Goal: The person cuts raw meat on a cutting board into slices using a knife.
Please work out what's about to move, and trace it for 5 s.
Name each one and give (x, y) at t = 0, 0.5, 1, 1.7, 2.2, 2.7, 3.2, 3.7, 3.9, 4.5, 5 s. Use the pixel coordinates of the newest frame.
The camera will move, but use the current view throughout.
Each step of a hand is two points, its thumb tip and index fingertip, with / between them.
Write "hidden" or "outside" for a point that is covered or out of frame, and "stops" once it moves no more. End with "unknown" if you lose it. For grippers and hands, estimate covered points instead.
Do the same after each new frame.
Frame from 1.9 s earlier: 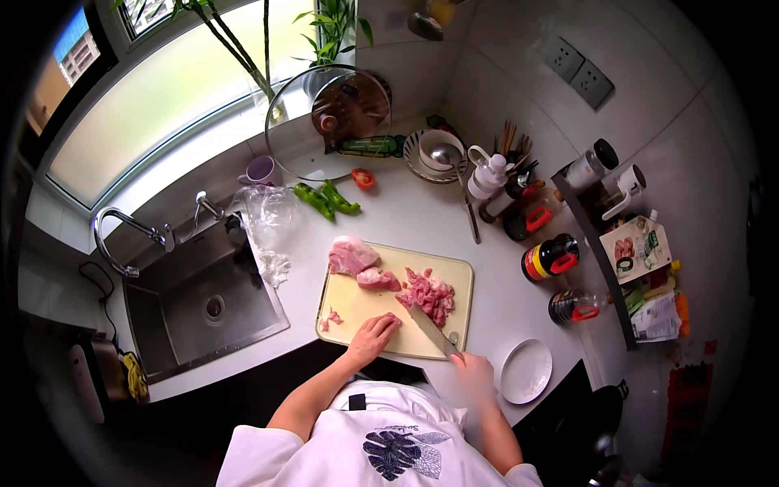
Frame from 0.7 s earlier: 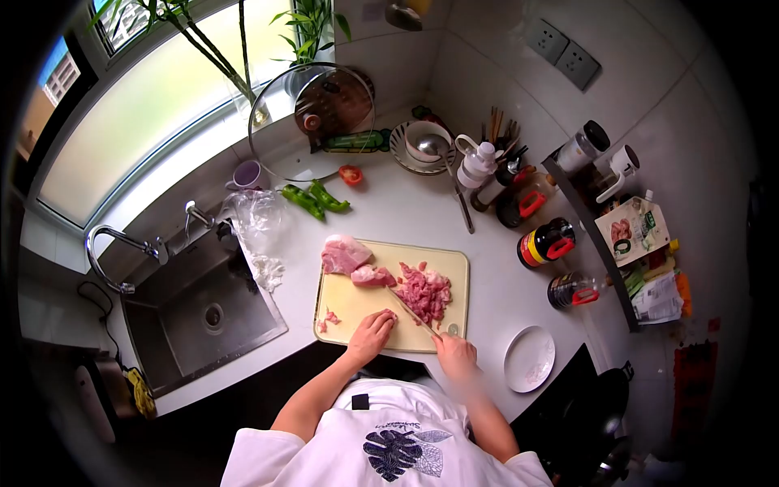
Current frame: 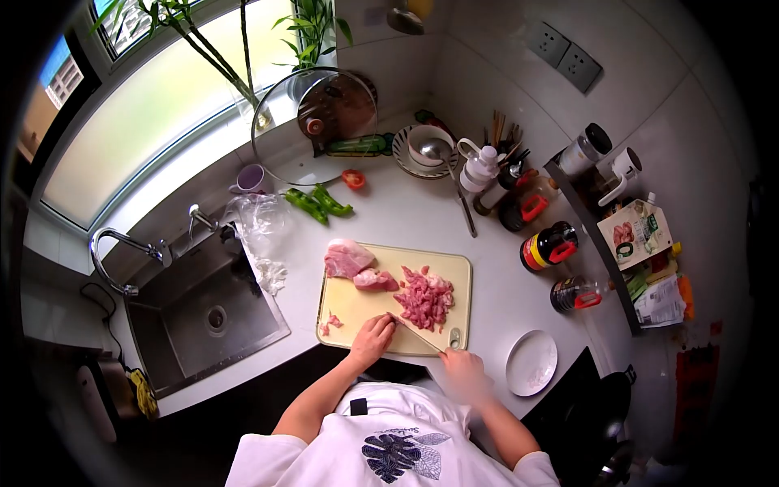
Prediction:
kitchen knife: (428, 343) (433, 336) (421, 339) (394, 322) (405, 325) (423, 343) (429, 341) (426, 339) (406, 326) (425, 338) (415, 336)
right hand: (440, 355)/(447, 359) (444, 347)/(452, 352) (433, 351)/(442, 356) (407, 333)/(415, 337) (414, 338)/(423, 342) (437, 356)/(445, 360) (439, 352)/(447, 355) (435, 348)/(443, 350) (417, 337)/(423, 337) (437, 349)/(445, 354) (425, 347)/(435, 350)

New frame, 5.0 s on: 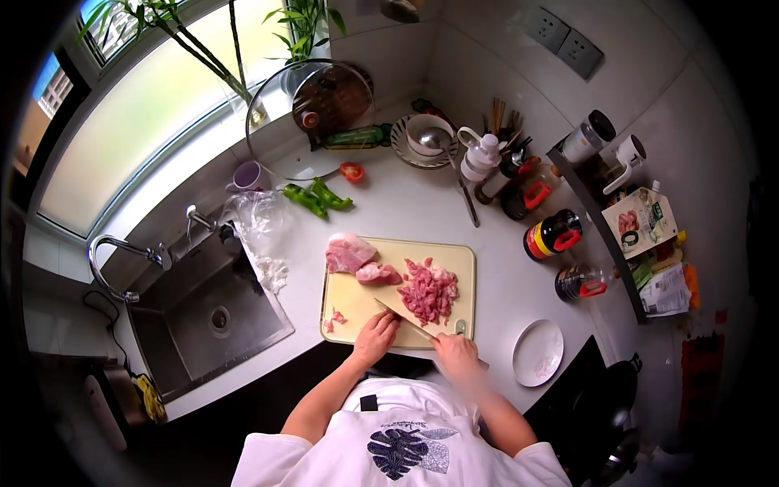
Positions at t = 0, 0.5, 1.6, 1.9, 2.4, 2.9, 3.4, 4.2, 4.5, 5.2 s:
kitchen knife: (420, 330) (402, 319) (431, 340) (392, 317) (407, 319) (435, 325) (422, 324) (440, 336) (433, 336) (431, 334)
left hand: (395, 331)/(398, 320) (392, 333)/(397, 320) (390, 331)/(394, 319) (391, 330)/(395, 318) (393, 328)/(393, 317) (401, 318)/(411, 308) (397, 329)/(403, 313) stops
right hand: (431, 341)/(441, 344) (413, 329)/(422, 330) (443, 353)/(452, 356) (403, 326)/(413, 327) (414, 332)/(424, 334) (446, 338)/(453, 342) (435, 339)/(441, 341) (452, 351)/(458, 353) (447, 349)/(452, 351) (441, 347)/(449, 348)

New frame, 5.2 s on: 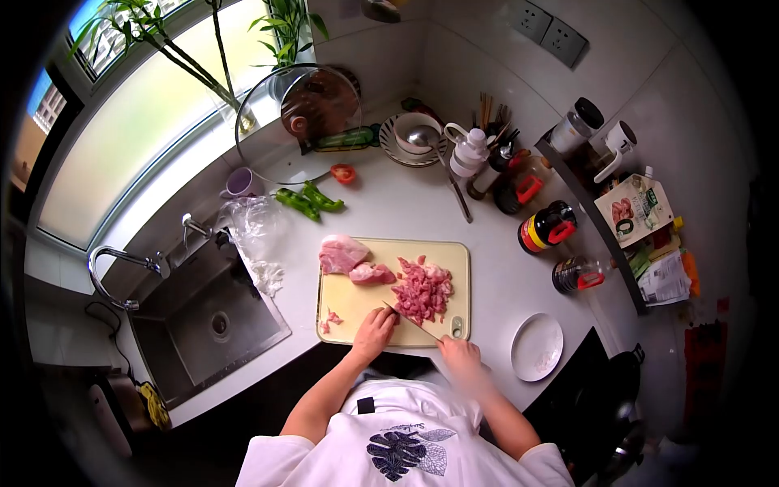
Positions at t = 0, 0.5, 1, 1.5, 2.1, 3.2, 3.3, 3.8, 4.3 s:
kitchen knife: (426, 331) (427, 332) (404, 320) (406, 315) (412, 331) (424, 339) (423, 341) (424, 341) (421, 328)
right hand: (437, 344)/(445, 345) (439, 345)/(444, 348) (419, 334)/(425, 336) (417, 328)/(426, 331) (423, 343)/(431, 347) (438, 354)/(447, 357) (437, 357)/(445, 359) (436, 355)/(445, 358) (433, 341)/(442, 346)

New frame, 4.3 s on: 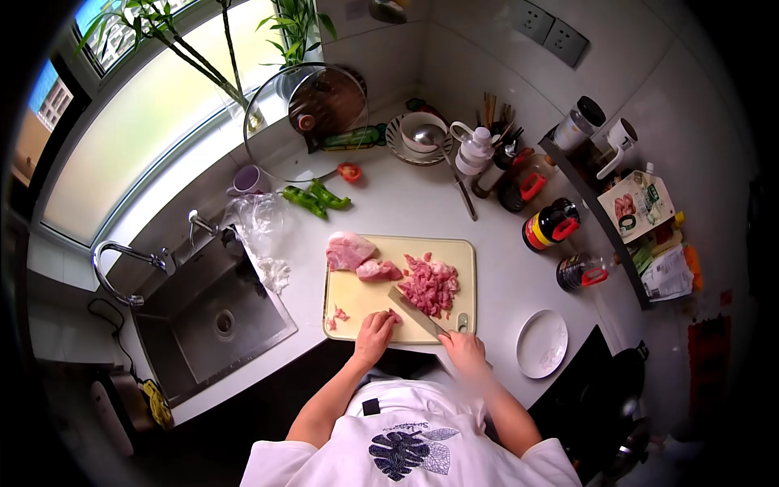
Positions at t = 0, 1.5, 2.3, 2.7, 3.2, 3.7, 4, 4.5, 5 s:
kitchen knife: (427, 324) (438, 328) (417, 328) (388, 309) (433, 323) (422, 321) (421, 324) (421, 325) (434, 322)
small strip of raw meat: (397, 318) (396, 319) (393, 315) (392, 312) (402, 303) stops
left hand: (391, 328)/(395, 316) (390, 328)/(394, 317) (392, 325)/(392, 315) (391, 325)/(393, 315) (405, 314)/(407, 306) (400, 322)/(402, 312) stops
right hand: (440, 337)/(449, 342) (450, 343)/(459, 347) (430, 342)/(438, 346) (402, 323)/(411, 327) (445, 336)/(453, 342) (439, 339)/(446, 343) (436, 343)/(443, 347) (437, 343)/(445, 346) (453, 346)/(459, 351)

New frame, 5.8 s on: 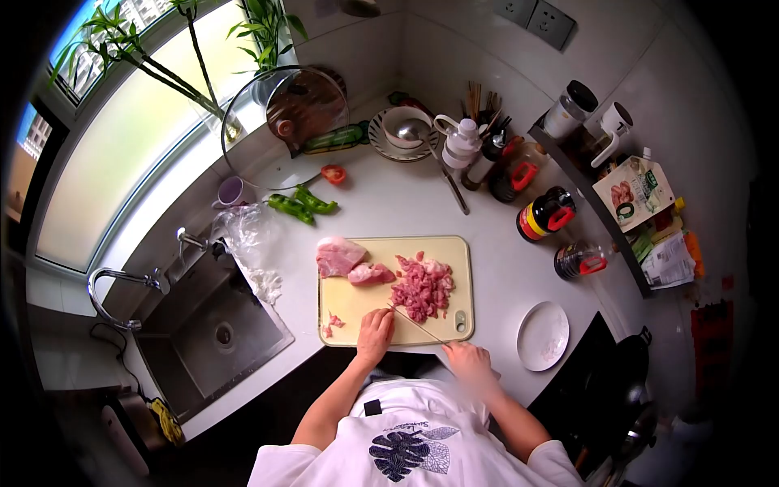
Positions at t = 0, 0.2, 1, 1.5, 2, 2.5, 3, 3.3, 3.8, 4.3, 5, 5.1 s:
kitchen knife: (430, 334) (415, 325) (428, 336) (407, 320) (435, 339) (434, 306) (433, 305) (434, 306) (433, 305) (433, 306) (404, 299) (406, 300)
smaller oblong chunk of raw pork: (370, 274) (370, 274) (370, 274) (370, 274) (370, 274) (374, 273) (373, 273) (357, 288) (381, 300) (382, 307) stops
left hand: (392, 322)/(391, 312) (394, 325)/(394, 316) (391, 324)/(392, 316) (389, 327)/(391, 319) (378, 297)/(377, 287) (368, 289)/(354, 278) (379, 276)/(359, 268) (370, 290)/(345, 271) (378, 312)/(374, 292) (379, 319)/(383, 305) (401, 315)/(397, 298) (400, 316)/(397, 298)
right hand: (444, 348)/(454, 352) (426, 340)/(436, 342) (443, 350)/(454, 355) (421, 333)/(431, 338) (454, 353)/(463, 353) (447, 318)/(456, 322) (443, 321)/(452, 323) (442, 322)/(453, 323) (444, 318)/(454, 321) (448, 321)/(454, 322) (419, 312)/(424, 313) (420, 313)/(425, 316)

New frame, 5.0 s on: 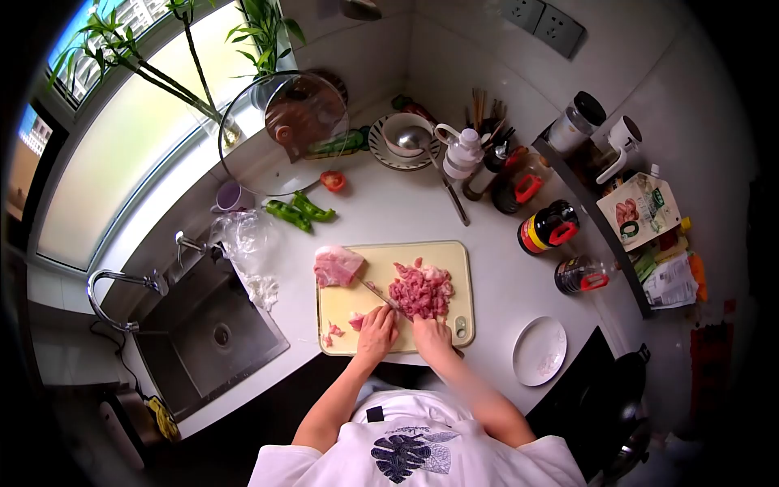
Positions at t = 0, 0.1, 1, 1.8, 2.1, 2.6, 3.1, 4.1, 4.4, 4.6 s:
kitchen knife: (399, 310) (402, 312) (405, 317) (412, 327) (406, 322) (414, 327) (407, 319) (416, 327) (405, 320) (403, 323)
right hand: (414, 324)/(420, 326) (416, 325)/(420, 328) (418, 330)/(425, 331) (428, 340)/(433, 341) (426, 334)/(429, 335) (428, 341)/(435, 341) (417, 334)/(426, 333) (432, 340)/(438, 341) (419, 334)/(426, 334) (415, 341)/(423, 336)

